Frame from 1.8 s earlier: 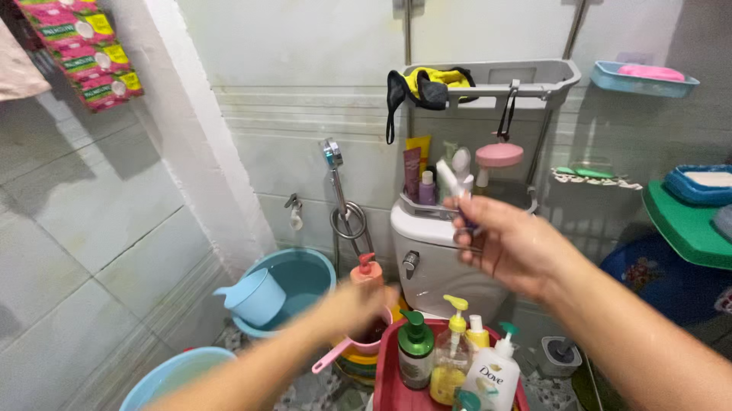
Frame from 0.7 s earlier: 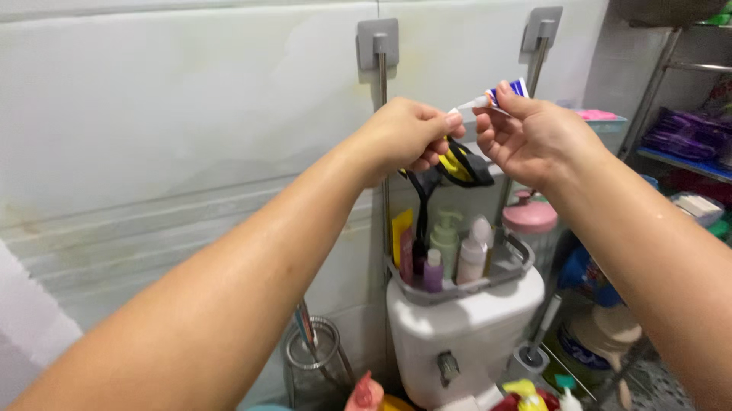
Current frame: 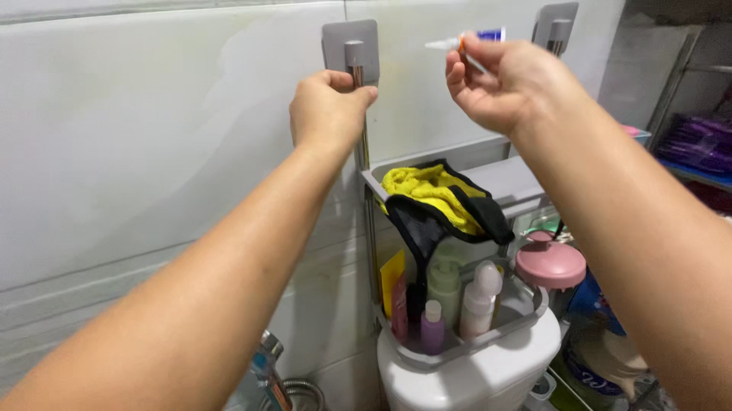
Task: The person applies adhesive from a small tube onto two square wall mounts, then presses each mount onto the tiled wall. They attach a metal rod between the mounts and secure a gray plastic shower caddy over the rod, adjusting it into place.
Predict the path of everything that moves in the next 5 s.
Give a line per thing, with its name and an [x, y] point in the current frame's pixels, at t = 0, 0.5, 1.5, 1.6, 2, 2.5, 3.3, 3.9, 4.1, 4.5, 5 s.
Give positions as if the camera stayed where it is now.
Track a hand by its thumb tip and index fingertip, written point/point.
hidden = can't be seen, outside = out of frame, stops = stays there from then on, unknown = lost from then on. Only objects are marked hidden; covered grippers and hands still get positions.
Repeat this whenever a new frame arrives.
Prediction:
small blue and white glue tube: [474, 40] [485, 61] [505, 99] [492, 102] [391, 99] [380, 105] [382, 112] [394, 112] [412, 109] outside [402, 2]
gray square wall mount: [351, 51] [351, 51] [351, 51] [351, 51] [368, 45] [354, 52] [356, 51] outside outside [377, 93] [388, 99]
left hand: [374, 89]/[351, 85] [363, 102]/[351, 102] [423, 161]/[424, 161] [405, 103]/[391, 125] [363, 69]/[328, 11] [343, 49]/[331, 8] [336, 30]/outside outside outside [354, 100]/[370, 80] [364, 104]/[381, 82]

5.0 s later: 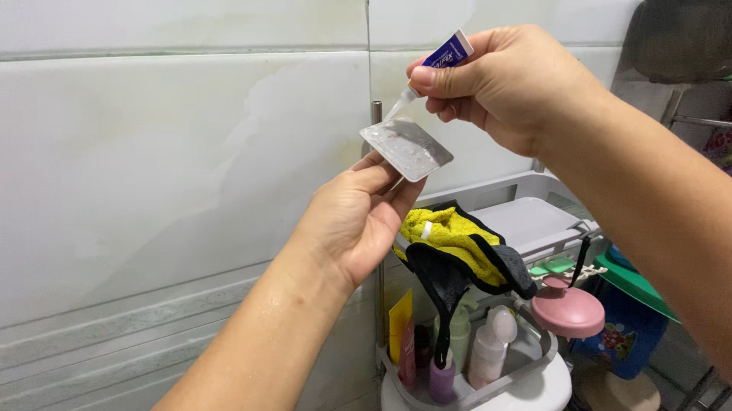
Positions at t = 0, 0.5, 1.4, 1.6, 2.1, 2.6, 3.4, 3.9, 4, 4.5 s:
small blue and white glue tube: [435, 66] [436, 67] [458, 70] [464, 69] [463, 74] [467, 130] [472, 119] [444, 86] [443, 78] [447, 75]
gray square wall mount: [406, 148] [409, 146] [409, 143] [406, 138] [400, 129] [397, 128] [395, 123] [418, 122] [421, 121] [426, 129]
left hand: [392, 158]/[407, 136] [395, 154]/[409, 136] [396, 152]/[410, 134] [395, 148]/[408, 127] [390, 142]/[400, 121] [387, 140]/[397, 122] [386, 135]/[399, 119] [403, 130]/[419, 115] [404, 129]/[422, 114] [406, 131]/[422, 126]
right hand: [420, 72]/[421, 74] [418, 71]/[423, 75] [438, 76]/[445, 82] [442, 72]/[449, 81] [453, 72]/[453, 90] [468, 137]/[465, 143] [476, 120]/[473, 120] [468, 84]/[452, 85] [466, 80]/[453, 79] [452, 87]/[453, 78]

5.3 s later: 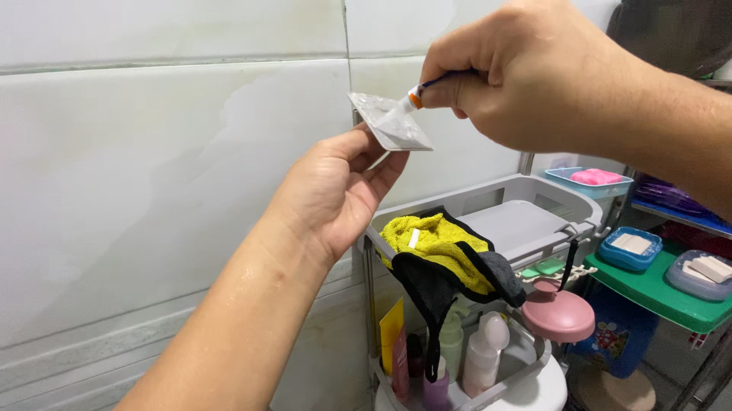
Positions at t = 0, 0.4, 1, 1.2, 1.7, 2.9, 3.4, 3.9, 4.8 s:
small blue and white glue tube: [421, 92] [430, 107] [449, 93] [431, 91] [413, 89] [405, 144] [406, 143] [405, 143] [421, 136]
gray square wall mount: [390, 122] [379, 118] [384, 120] [379, 119] [360, 129] [334, 42] [328, 90] [339, 108] [347, 114]
left hand: [369, 128]/[391, 116] [363, 125]/[382, 114] [366, 127]/[384, 115] [362, 128]/[381, 115] [339, 140]/[360, 124] [331, 45]/[313, 28] [322, 82]/[346, 84] [337, 93]/[363, 113] [384, 119]/[376, 109]
right hand: [443, 101]/[434, 100] [446, 110]/[435, 107] [455, 96]/[447, 95] [443, 93]/[436, 93] [424, 86]/[418, 88] [405, 143]/[389, 150] [406, 144]/[390, 150] [403, 144]/[388, 149] [422, 136]/[409, 144]

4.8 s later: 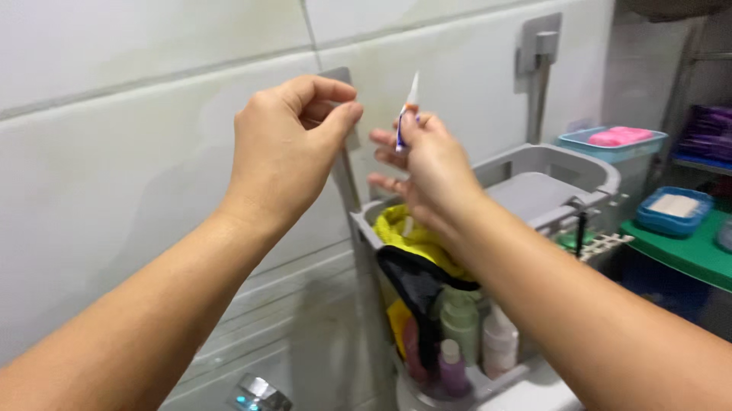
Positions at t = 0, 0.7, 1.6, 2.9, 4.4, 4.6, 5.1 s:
small blue and white glue tube: [407, 116] [629, 104] [566, 94] [573, 173] [707, 137] [725, 136] outside
gray square wall mount: [541, 42] [534, 48] outside [490, 220] [592, 217] [601, 214] [606, 194]
gray shower caddy with metal rods: [475, 274] [475, 274] [478, 264] [478, 312] stops
left hand: [351, 107]/[346, 97] [522, 37]/[551, 26] [548, 7]/outside [462, 224]/[489, 220] [549, 221]/[589, 216] [558, 216]/[595, 211] [575, 200]/[605, 194]
right hand: [408, 117]/[396, 126] [596, 124]/[597, 132] [536, 97]/[540, 97] [609, 192]/[596, 182] [710, 153]/[707, 132] outside outside

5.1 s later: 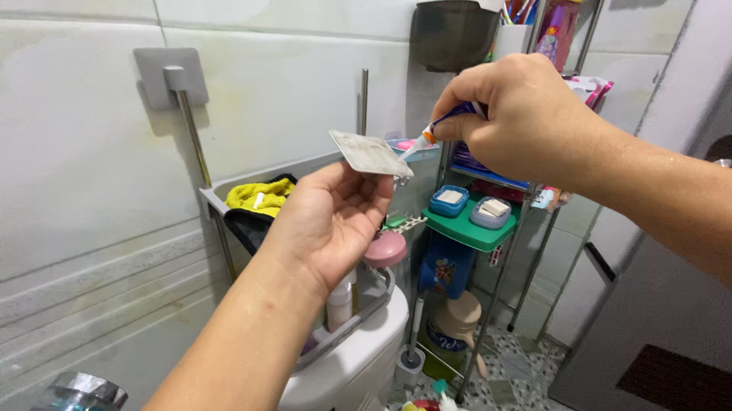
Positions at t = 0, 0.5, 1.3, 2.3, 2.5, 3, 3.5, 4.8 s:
small blue and white glue tube: [437, 128] [444, 151] [438, 140] [438, 141] [434, 132] [435, 106] [436, 126] [452, 139]
gray square wall mount: [371, 153] [381, 150] [386, 147] [405, 158] [414, 159] [422, 155] [415, 156] [412, 154]
left hand: [353, 156]/[371, 154] [364, 154]/[382, 149] [369, 152]/[385, 147] [389, 159]/[403, 156] [398, 160]/[416, 157] [404, 155]/[421, 155] [397, 156]/[412, 156] [394, 153]/[410, 153]
right hand: [442, 133]/[441, 122] [457, 165]/[447, 156] [462, 150]/[467, 146] [471, 149]/[446, 137] [471, 134]/[451, 128] [469, 110]/[447, 106] [451, 131]/[432, 114] [468, 150]/[477, 148]

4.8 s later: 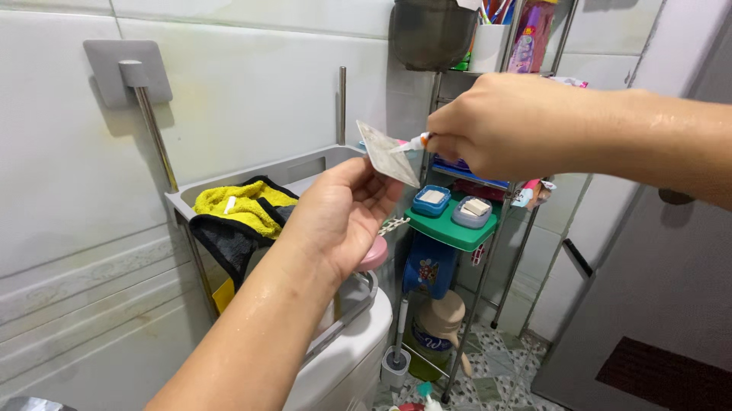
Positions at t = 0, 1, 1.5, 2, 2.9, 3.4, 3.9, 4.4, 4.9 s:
small blue and white glue tube: [427, 139] [420, 141] [468, 78] [459, 120] [373, 164] [371, 164] [368, 165] [361, 140] [367, 70]
gray square wall mount: [128, 73] [128, 73] [128, 73] [128, 73] [128, 73] [128, 73] [128, 73] [128, 73] [101, 63]
gray square wall mount: [387, 154] [376, 149] [380, 123] [349, 30] [345, 70] [346, 71] [350, 81] [331, 65] [331, 65]
gray shower caddy with metal rods: [288, 263] [288, 263] [288, 263] [288, 263] [298, 242] [300, 242] [301, 241] [292, 261] [293, 252]
left hand: [368, 154]/[385, 154] [363, 149]/[376, 147] [367, 113]/[379, 116] [340, 36]/[344, 18] [341, 60]/[356, 75] [344, 61]/[354, 78] [349, 75]/[365, 81] [149, 96]/[133, 82] [132, 83]/[85, 60]
right hand: [443, 150]/[452, 147] [448, 148]/[446, 146] [473, 96]/[454, 92] [452, 129]/[439, 137] [377, 172]/[373, 175] [374, 171]/[371, 176] [371, 171]/[367, 175] [356, 153]/[353, 161] [343, 75]/[350, 75]

